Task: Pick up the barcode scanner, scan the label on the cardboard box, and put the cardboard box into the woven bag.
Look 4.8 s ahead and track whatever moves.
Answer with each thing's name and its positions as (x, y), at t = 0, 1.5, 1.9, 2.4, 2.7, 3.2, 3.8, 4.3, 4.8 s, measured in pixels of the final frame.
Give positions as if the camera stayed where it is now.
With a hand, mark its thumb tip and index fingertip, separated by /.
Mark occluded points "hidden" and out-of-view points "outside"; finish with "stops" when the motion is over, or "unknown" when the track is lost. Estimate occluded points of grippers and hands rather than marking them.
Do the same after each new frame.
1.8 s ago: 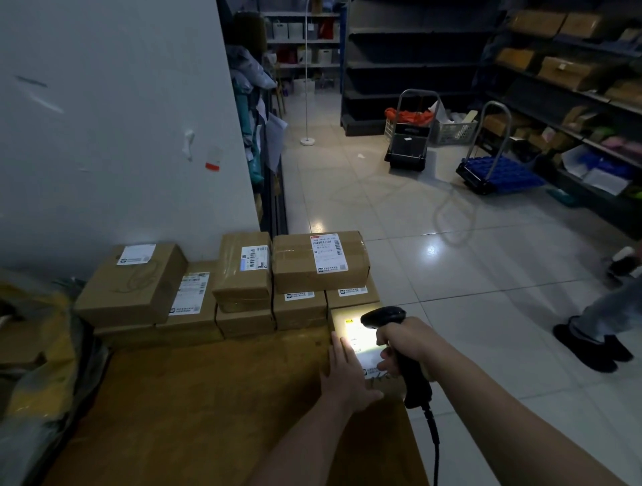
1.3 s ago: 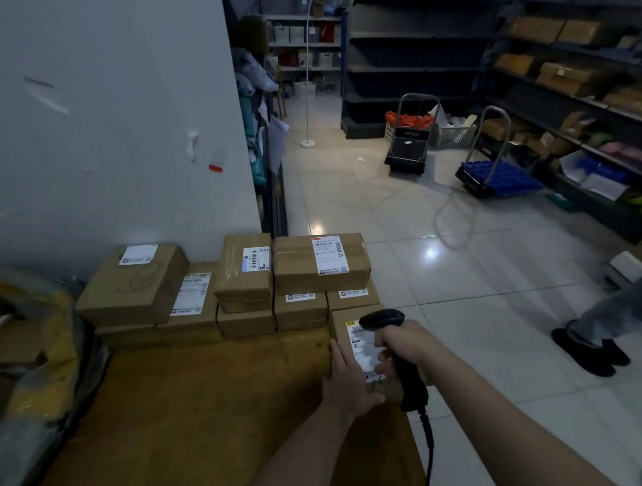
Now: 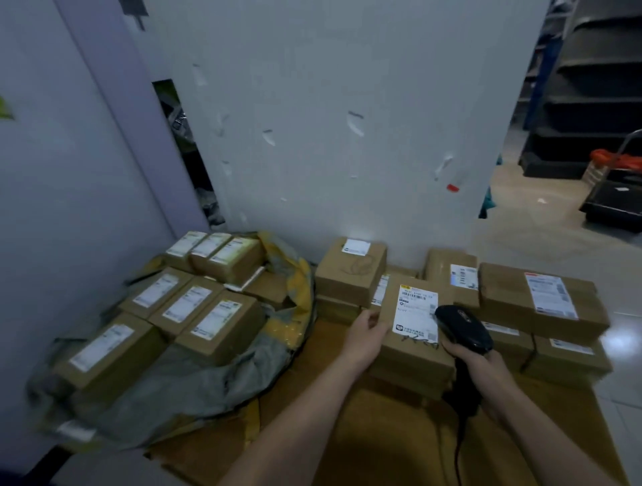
black handheld barcode scanner: (463, 349) (169, 300) (188, 307) (188, 310) (210, 308) (301, 309) (343, 285) (371, 256) (379, 257)
cardboard box with handwritten digits: (414, 329) (186, 290) (202, 297) (206, 297) (200, 285) stops
left hand: (390, 320)/(385, 315) (141, 281)/(150, 281) (156, 296)/(169, 287) (155, 291)/(167, 289) (161, 269)/(173, 263) (229, 281)/(238, 272) (278, 259)/(276, 261) (310, 248)/(304, 247) (338, 252)/(339, 253)
right hand: (437, 341)/(449, 343) (152, 300)/(167, 294) (167, 309)/(189, 305) (174, 315)/(182, 312) (200, 320)/(205, 314) (286, 322)/(292, 318) (329, 289)/(336, 288) (359, 265)/(362, 264) (366, 259)/(370, 260)

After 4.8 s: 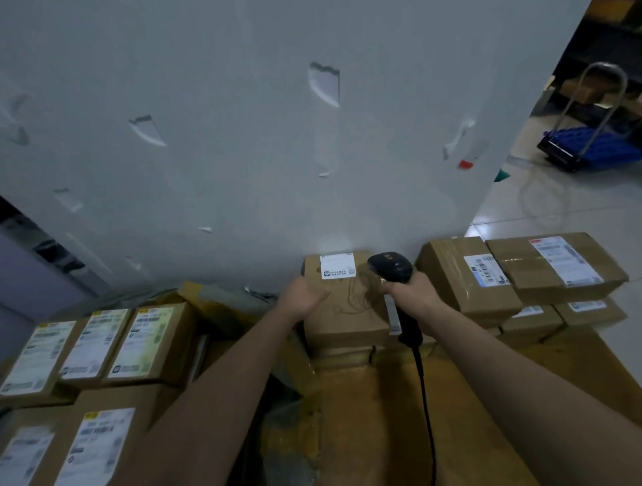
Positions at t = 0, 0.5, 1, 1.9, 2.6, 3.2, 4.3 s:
black handheld barcode scanner: (397, 285) (389, 286) (396, 290) (456, 307) (437, 363) (455, 384) (477, 347)
wide cardboard box with line drawing: (344, 301) (343, 300) (348, 305) (346, 266) (355, 275) (356, 287) (354, 294)
left hand: (329, 288)/(325, 285) (331, 281)/(313, 281) (333, 293)/(324, 291) (340, 303)/(302, 255) (344, 308)/(313, 262) (332, 322)/(312, 271) (345, 314)/(311, 254)
right hand: (381, 292)/(384, 291) (373, 292)/(378, 287) (379, 298)/(381, 293) (423, 316)/(424, 289) (400, 377)/(394, 358) (413, 398)/(412, 375) (441, 365)/(447, 351)

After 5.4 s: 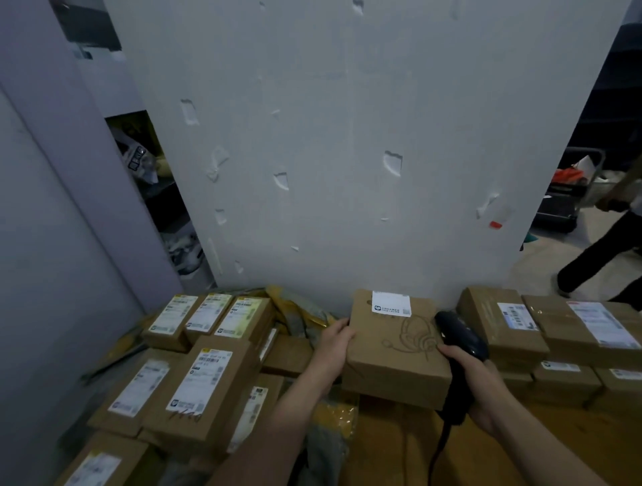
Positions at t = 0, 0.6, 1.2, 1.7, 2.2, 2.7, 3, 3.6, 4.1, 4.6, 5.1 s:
black handheld barcode scanner: (460, 356) (408, 352) (327, 365) (288, 382) (251, 374) (141, 367) (110, 375) (116, 379) (133, 389) (167, 382) (239, 390)
wide cardboard box with line drawing: (397, 343) (346, 344) (280, 342) (248, 353) (217, 349) (135, 354) (115, 366) (133, 378) (144, 384) (142, 389) (142, 389)
left hand: (354, 324)/(361, 322) (303, 323)/(315, 322) (227, 319)/(241, 321) (194, 329)/(207, 328) (162, 333)/(176, 327) (93, 343)/(102, 331) (77, 352)/(85, 342) (113, 373)/(119, 358) (128, 386)/(131, 363) (125, 341)/(136, 331) (127, 326)/(138, 320)
right hand: (437, 347)/(434, 346) (384, 346)/(387, 343) (295, 358)/(317, 350) (260, 378)/(278, 370) (218, 372)/(241, 367) (118, 371)/(135, 363) (91, 379)/(104, 377) (105, 388)/(105, 391) (114, 395)/(122, 400) (155, 396)/(159, 379) (224, 417)/(229, 407)

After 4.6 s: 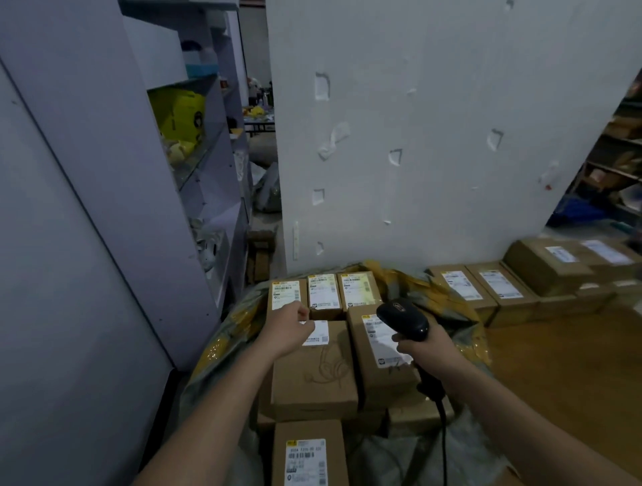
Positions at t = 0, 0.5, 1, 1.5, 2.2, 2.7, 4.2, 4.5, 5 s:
black handheld barcode scanner: (411, 336) (488, 324) (537, 305) (588, 282) (598, 270) (599, 259) (513, 264) (514, 268) (514, 278)
left hand: (310, 319)/(308, 311) (321, 301)/(322, 296) (386, 293)/(382, 286) (460, 286)/(451, 275) (471, 270)/(463, 267) (470, 266)/(471, 265) (476, 310)/(430, 289) (482, 316)/(436, 284) (484, 318)/(441, 280)
right hand: (399, 352)/(401, 335) (479, 349)/(480, 340) (527, 325)/(532, 322) (580, 299)/(579, 296) (581, 276)/(583, 269) (583, 264)/(582, 260) (498, 263)/(494, 263) (500, 269)/(497, 270) (499, 278)/(496, 280)

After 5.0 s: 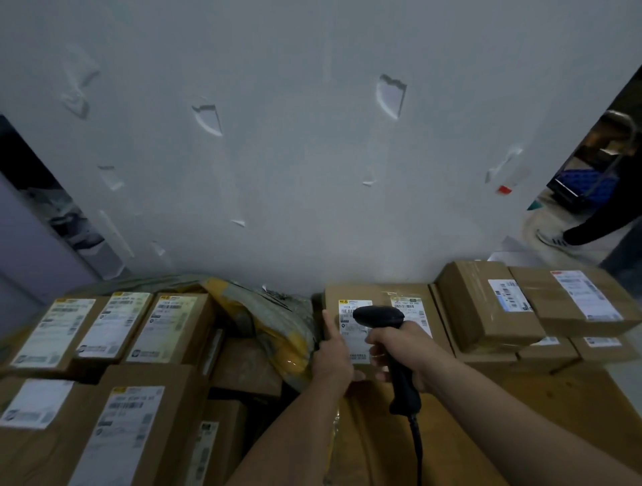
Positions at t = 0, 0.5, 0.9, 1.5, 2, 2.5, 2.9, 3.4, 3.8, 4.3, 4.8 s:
black handheld barcode scanner: (391, 345) (393, 343) (400, 330) (401, 342) (417, 340) (430, 339) (386, 369) (269, 391) (261, 425) (253, 429) (264, 406)
small cardboard box with white label: (353, 331) (352, 331) (356, 332) (354, 336) (357, 327) (355, 307) (309, 322) (223, 342) (226, 375) (226, 381) (236, 374)
left hand: (366, 375)/(322, 311) (369, 378)/(322, 311) (359, 365)/(318, 312) (354, 361)/(331, 347) (349, 347)/(339, 332) (336, 324)/(321, 293) (267, 343)/(260, 309) (156, 370)/(168, 345) (175, 403)/(182, 397) (182, 406)/(167, 379) (198, 398)/(184, 395)
right hand: (366, 343)/(367, 340) (367, 343)/(368, 338) (381, 341)/(383, 339) (385, 350)/(387, 347) (395, 347)/(397, 335) (405, 349)/(400, 320) (352, 386)/(354, 345) (223, 410)/(259, 371) (220, 434)/(245, 410) (219, 428)/(241, 421) (233, 417)/(249, 399)

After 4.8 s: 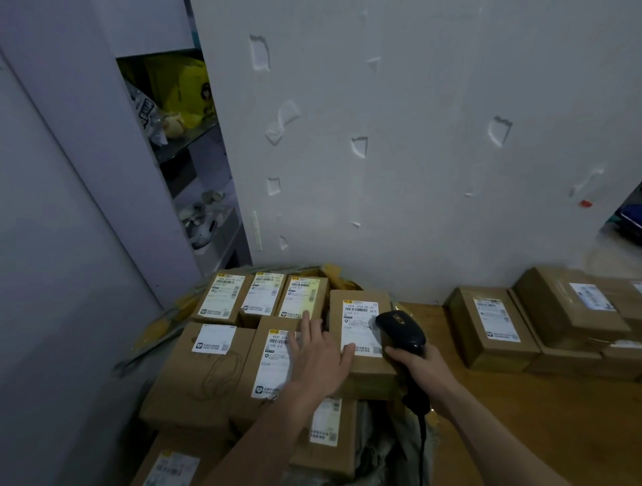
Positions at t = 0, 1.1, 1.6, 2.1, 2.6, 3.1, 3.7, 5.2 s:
black handheld barcode scanner: (405, 348) (435, 330) (474, 332) (501, 323) (500, 321) (589, 307) outside (593, 313)
small cardboard box with white label: (361, 337) (360, 320) stops
left hand: (352, 340)/(329, 344) (385, 354)/(369, 307) (374, 311)/(363, 283) (354, 300)/(346, 270) (349, 303)/(347, 283) (423, 297)/(406, 280) (493, 302)/(471, 285) (518, 338)/(459, 310)
right hand: (385, 351)/(389, 345) (416, 327)/(419, 325) (452, 333)/(457, 328) (474, 320)/(481, 321) (474, 324)/(482, 330) (568, 319)/(576, 322) (639, 313)/outside (574, 316)/(565, 310)

